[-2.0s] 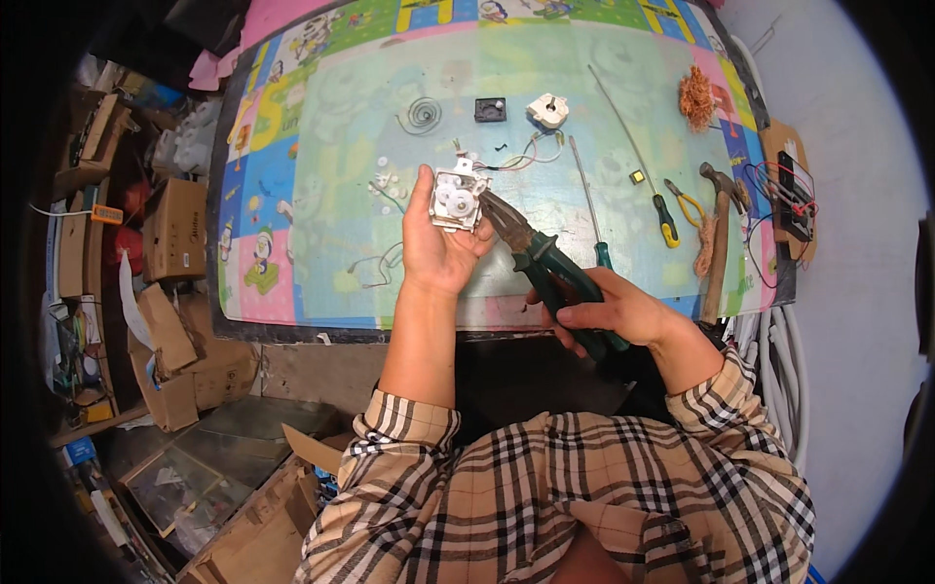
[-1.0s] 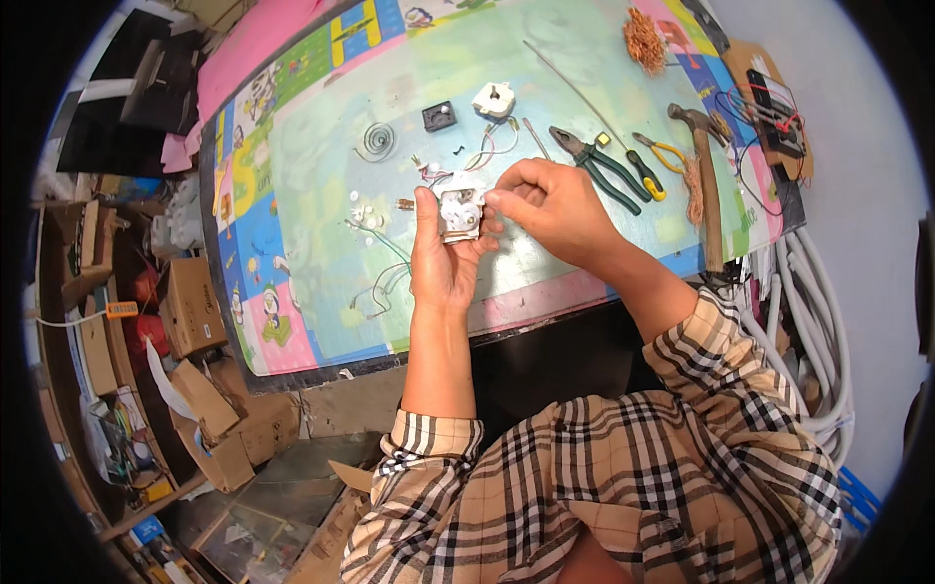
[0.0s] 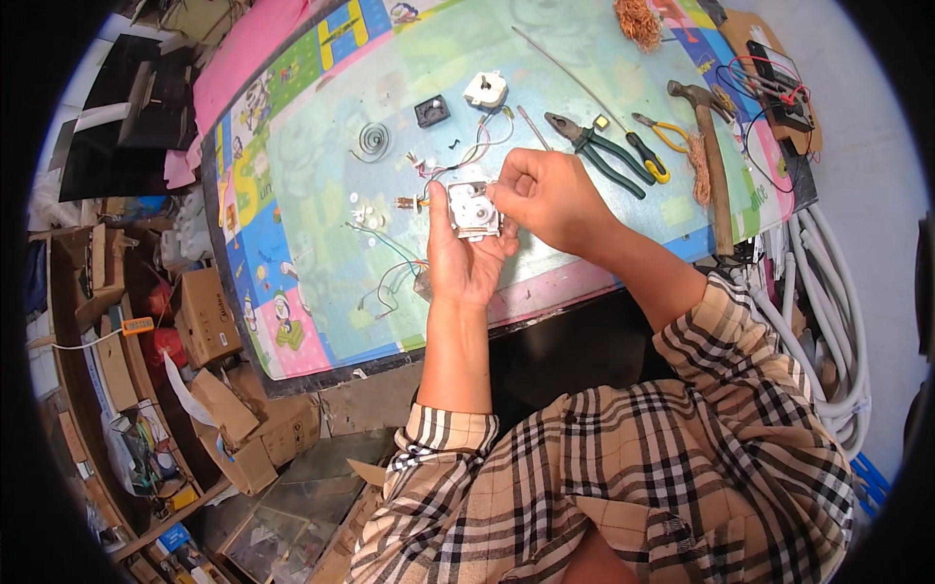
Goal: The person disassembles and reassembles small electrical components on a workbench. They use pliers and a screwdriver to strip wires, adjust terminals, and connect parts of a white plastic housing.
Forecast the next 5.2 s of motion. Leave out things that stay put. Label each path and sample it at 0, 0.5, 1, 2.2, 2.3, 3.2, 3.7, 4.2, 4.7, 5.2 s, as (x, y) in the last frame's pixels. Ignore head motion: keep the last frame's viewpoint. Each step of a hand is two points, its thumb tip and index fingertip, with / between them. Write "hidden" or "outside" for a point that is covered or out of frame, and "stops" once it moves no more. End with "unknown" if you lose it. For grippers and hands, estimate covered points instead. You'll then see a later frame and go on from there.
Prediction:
white plastic timer housing with gears: (472, 209) (465, 206) (458, 208) (460, 208) (459, 208) (464, 205) (433, 209) (434, 212) (440, 214) (450, 207)
small white switch piece with copper contacts: hidden hidden hidden hidden hidden hidden (499, 169) (500, 170) (519, 173) (522, 128)
left hand: (429, 184)/(484, 183) (413, 186)/(474, 176) (411, 191)/(467, 171) (410, 194)/(474, 177) (405, 195)/(469, 181) (408, 199)/(461, 188) (393, 199)/(439, 177) (399, 199)/(439, 178) (414, 203)/(449, 189) (396, 198)/(446, 184)
right hand: (493, 192)/(511, 200) (494, 195)/(501, 201) (499, 201)/(496, 180) (506, 199)/(501, 187) (507, 198)/(502, 185) (490, 193)/(506, 189) (504, 169)/(492, 161) (502, 174)/(500, 165) (527, 178)/(533, 164) (474, 211)/(479, 183)

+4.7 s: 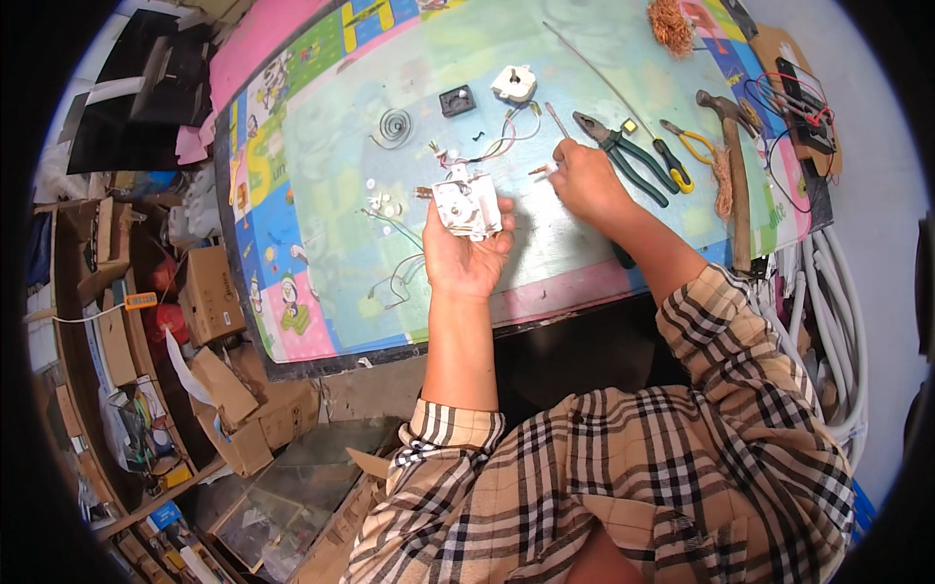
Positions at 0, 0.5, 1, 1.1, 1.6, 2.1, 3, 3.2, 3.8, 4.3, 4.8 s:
white plastic timer housing with gears: (466, 206) (477, 199) (493, 196) (493, 197) (494, 197) (480, 200) (479, 206) (478, 205) (473, 201) (441, 196) (443, 193)
small white switch piece with copper contacts: (546, 171) (554, 127) stops
left hand: (440, 193)/(477, 181) (424, 186)/(475, 175) (445, 179)/(488, 173) (444, 179)/(489, 174) (442, 179)/(492, 176) (431, 179)/(491, 164) (446, 183)/(499, 176) (438, 185)/(492, 172) (420, 182)/(476, 171) (392, 185)/(447, 159) (395, 182)/(448, 158)
right hand: (554, 176)/(561, 163) (505, 205)/(511, 178) (503, 216)/(511, 188) (505, 216)/(511, 189) (505, 219)/(510, 191) (507, 202)/(509, 181) (516, 193)/(517, 177) (517, 198)/(515, 180) (517, 204)/(512, 189) (605, 171)/(606, 160) (633, 186)/(651, 153)

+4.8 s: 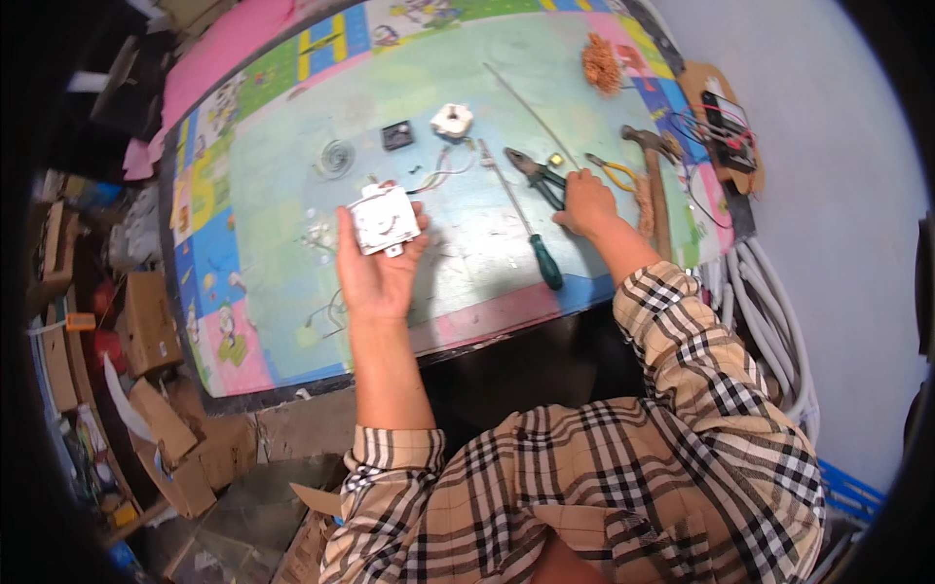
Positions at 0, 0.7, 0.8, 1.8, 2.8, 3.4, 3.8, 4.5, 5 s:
white plastic timer housing with gears: (384, 220) (356, 234) (344, 239) (351, 231) (366, 238) (354, 245) (355, 245) (371, 248) (376, 247)
green-handled combination pliers: (536, 174) (523, 165) (485, 152) (409, 275) (417, 268) (401, 274) (415, 286) (416, 254) (433, 243)
left hand: (340, 208)/(390, 187) (297, 226)/(354, 191) (299, 232)/(340, 197) (349, 239)/(356, 202) (335, 214)/(367, 209) (317, 224)/(358, 204) (314, 221)/(351, 214) (331, 224)/(351, 223) (358, 219)/(367, 227)
right hand: (559, 217)/(576, 185) (536, 198)/(550, 209) (518, 203)/(515, 209) (477, 326)/(454, 306) (468, 310)/(468, 301) (470, 329)/(439, 313) (478, 334)/(457, 303) (483, 274)/(466, 248) (490, 274)/(471, 256)

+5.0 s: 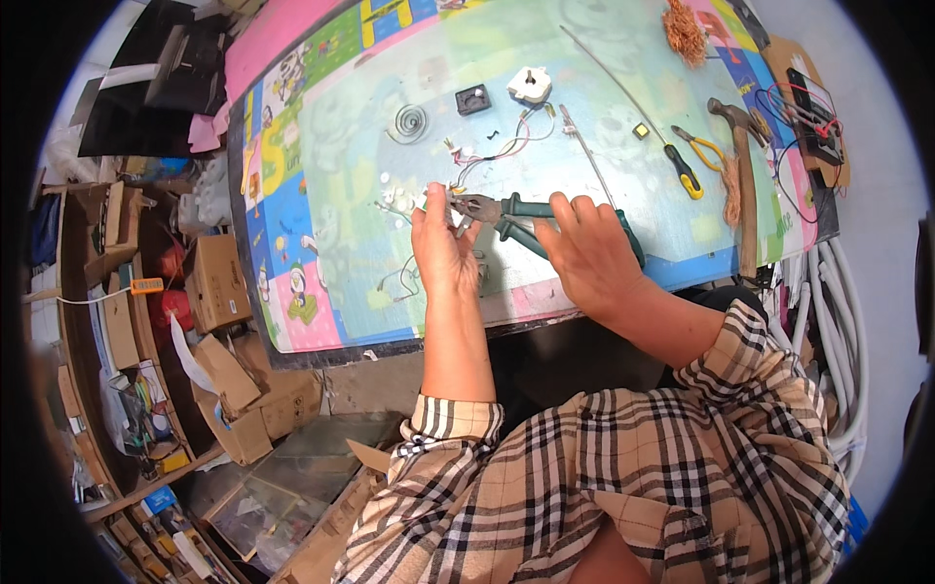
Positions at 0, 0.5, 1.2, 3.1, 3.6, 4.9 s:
white plastic timer housing with gears: (451, 213) (452, 212) (454, 214) (479, 232) (468, 222) (450, 202)
green-handled combination pliers: (507, 216) (510, 215) (509, 212) (531, 258) (528, 246) (529, 212)
left hand: (432, 185)/(442, 193) (432, 187)/(438, 193) (435, 186)/(454, 193) (486, 218)/(473, 246) (454, 195)/(470, 214) (427, 189)/(462, 169)
right hand: (568, 248)/(550, 227) (563, 241)/(546, 229) (564, 235)/(549, 225) (573, 316)/(570, 309) (554, 306)/(548, 295) (562, 281)/(527, 249)

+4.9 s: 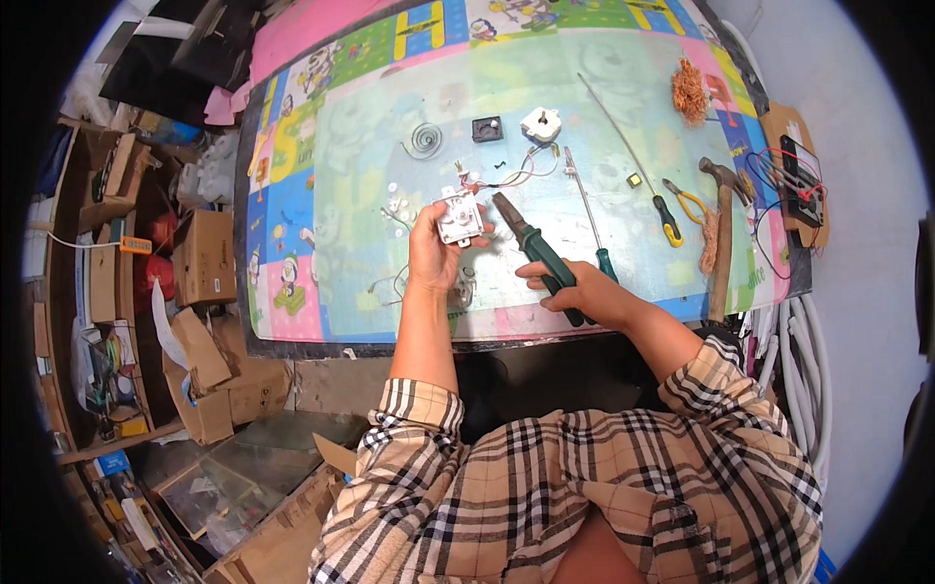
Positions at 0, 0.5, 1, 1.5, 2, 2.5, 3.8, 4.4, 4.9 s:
white plastic timer housing with gears: (459, 218) (453, 228) (448, 241) (453, 256) (469, 249) (486, 250) (477, 222) (469, 208) (471, 210)
green-handled combination pliers: (529, 238) (519, 252) (519, 269) (518, 277) (523, 270) (535, 266) (533, 253) (527, 254) (526, 258)
left hand: (441, 202)/(474, 189) (429, 196)/(478, 199) (430, 203)/(469, 217) (445, 219)/(487, 236) (465, 215)/(494, 232) (484, 217)/(499, 234) (456, 203)/(488, 207) (460, 207)/(471, 193) (460, 208)/(475, 193)
right hand: (550, 304)/(522, 272) (557, 316)/(527, 283) (574, 311)/(541, 285) (573, 314)/(546, 286) (569, 293)/(555, 268) (579, 281)/(570, 267) (562, 301)/(554, 283) (552, 297)/(548, 293) (550, 297)/(551, 301)

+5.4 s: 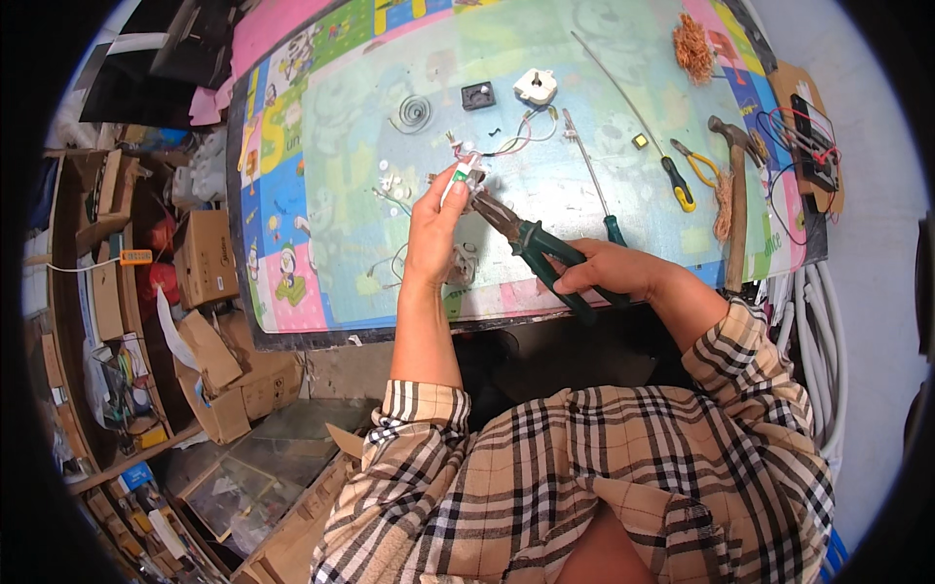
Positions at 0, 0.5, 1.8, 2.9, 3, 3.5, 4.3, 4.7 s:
green-handled combination pliers: (524, 238) (520, 244) (536, 212) (538, 220) (539, 223) (542, 222) (534, 226) (527, 229)
left hand: (460, 181)/(468, 162) (451, 178)/(468, 174) (478, 189)/(469, 168) (484, 196)/(479, 180) (486, 198)/(482, 184) (488, 200)/(488, 187) (485, 196)/(488, 183) (480, 195)/(486, 184)
right hand: (553, 281)/(555, 277) (547, 293)/(544, 284) (563, 262)/(560, 243) (572, 261)/(564, 239) (572, 262)/(566, 241) (569, 260)/(572, 244) (556, 273)/(555, 267) (552, 277)/(536, 270)

